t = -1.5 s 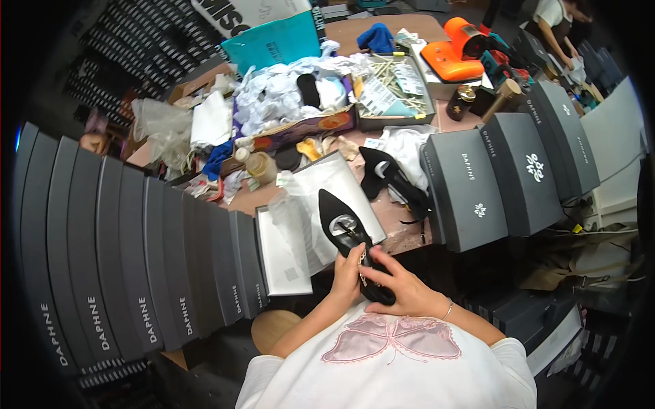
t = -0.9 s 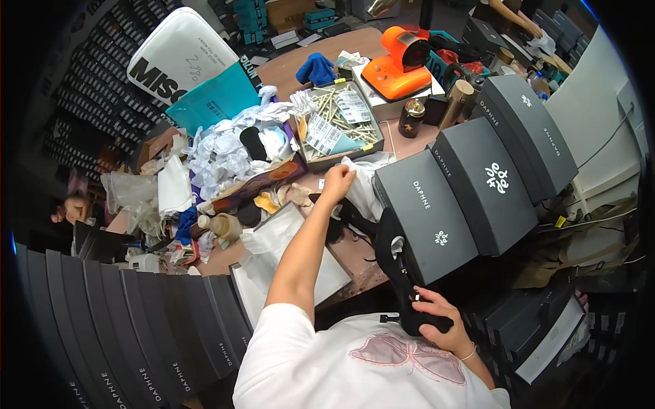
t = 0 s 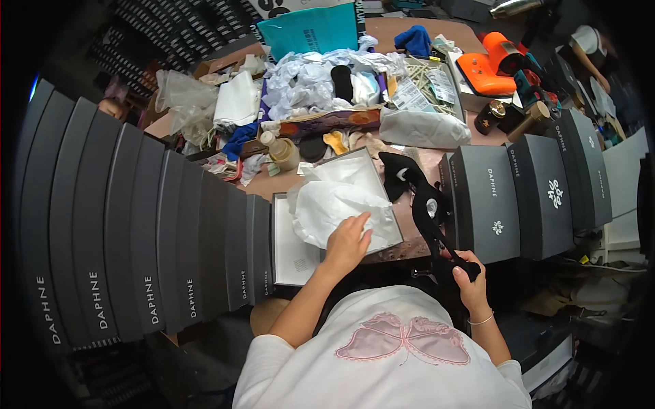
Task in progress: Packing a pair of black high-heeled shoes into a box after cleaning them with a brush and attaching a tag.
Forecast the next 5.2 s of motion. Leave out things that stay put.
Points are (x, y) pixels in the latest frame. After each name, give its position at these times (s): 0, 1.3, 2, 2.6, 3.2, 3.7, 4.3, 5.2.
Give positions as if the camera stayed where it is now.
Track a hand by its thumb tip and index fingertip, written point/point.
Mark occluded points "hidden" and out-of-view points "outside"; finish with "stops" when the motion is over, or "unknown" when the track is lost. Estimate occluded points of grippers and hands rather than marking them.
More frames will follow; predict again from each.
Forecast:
black high-heeled shoe: (435, 235) (348, 285) (367, 246) (428, 237) (423, 260) (419, 275) hidden hidden
white dust bag: (338, 210) (264, 242) (312, 210) (382, 207) (374, 230) (407, 203) (517, 205) (510, 207)
white dust bag: (425, 128) (425, 128) (425, 128) (425, 128) (425, 128) (425, 128) (425, 128) (357, 194)
left hand: (371, 230)/(368, 215) (261, 237)/(258, 231) (304, 231)/(302, 218) (367, 255)/(385, 242) (313, 177)/(321, 171) (384, 264)/(397, 256) (423, 182)/(422, 155) (330, 198)/(335, 190)
right hand: (454, 269)/(450, 257) (400, 272)/(389, 272) (421, 225)/(398, 229) (438, 232)/(419, 210) (405, 284)/(403, 261) (394, 265)/(403, 246) (490, 244)/(494, 229) (402, 201)/(410, 186)

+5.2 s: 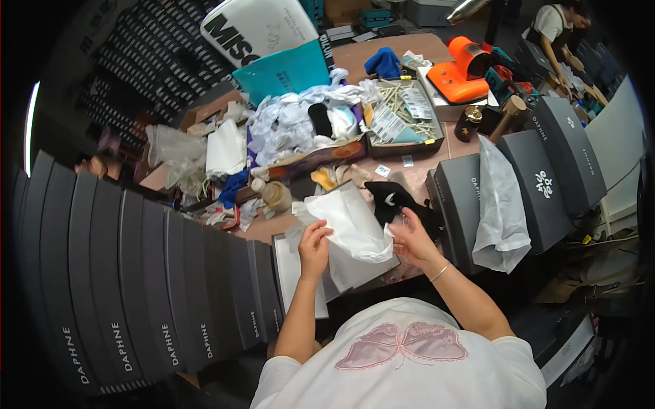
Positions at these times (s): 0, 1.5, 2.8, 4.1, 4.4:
black high-heeled shoe: (399, 204) (376, 226) (406, 292) (423, 280) (447, 275)
white dust bag: (351, 227) (340, 245) stops
left hand: (325, 235)/(329, 227) (368, 222)/(381, 222) (393, 296)/(404, 287) (429, 292)/(420, 280) (402, 295)/(398, 286)
right hand: (392, 228)/(399, 211) (421, 226)/(412, 221) (427, 300)/(423, 288) (440, 341)/(439, 294) (453, 331)/(453, 288)

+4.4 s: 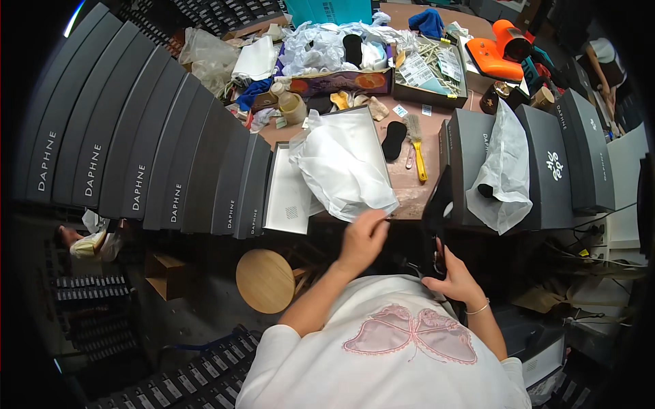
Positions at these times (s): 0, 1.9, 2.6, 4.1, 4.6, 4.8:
black high-heeled shoe: (436, 220) hidden (296, 174) hidden hidden hidden
white dust bag: (346, 172) (351, 136) (318, 158) (434, 155) (355, 130) (341, 163)
translucent white wrapping sheet: hidden (252, 152) (252, 152) (318, 162) (358, 154) (375, 156)
left hand: (385, 224)/(383, 213) (342, 193)/(343, 173) (277, 172)/(284, 170) (339, 190)/(330, 191) (428, 225)/(436, 212) (366, 232)/(368, 227)
right hand: (427, 283)/(439, 236) (373, 179)/(365, 167) (326, 167)/(312, 142) (431, 176)/(435, 163) (365, 148)/(361, 146) (351, 184)/(358, 174)

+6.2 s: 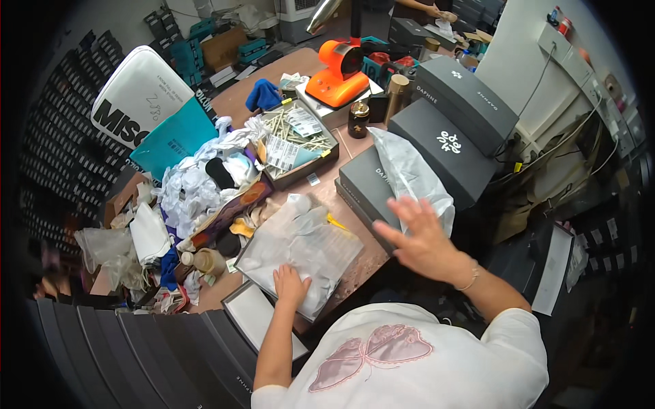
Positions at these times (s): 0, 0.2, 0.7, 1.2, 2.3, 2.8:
white dust bag: (414, 179) (414, 183) (344, 236) (282, 279) (287, 269) hidden
gray shoebox lid: (258, 319) (258, 319) (258, 319) (258, 319) (252, 315) (292, 262)
translucent white wrapping sheet: (302, 251) (307, 244) (253, 268) (253, 268) (259, 285) hidden
left hand: (303, 280)/(292, 269) (307, 270)/(301, 264) (340, 269)/(360, 261) (260, 284)/(233, 274) (277, 337)/(274, 337) (294, 296)/(285, 294)
right hand: (398, 247)/(381, 225) (437, 211)/(426, 194) (343, 299)/(325, 303) (318, 298)/(297, 269) (301, 289)/(278, 275) (305, 251)/(305, 244)

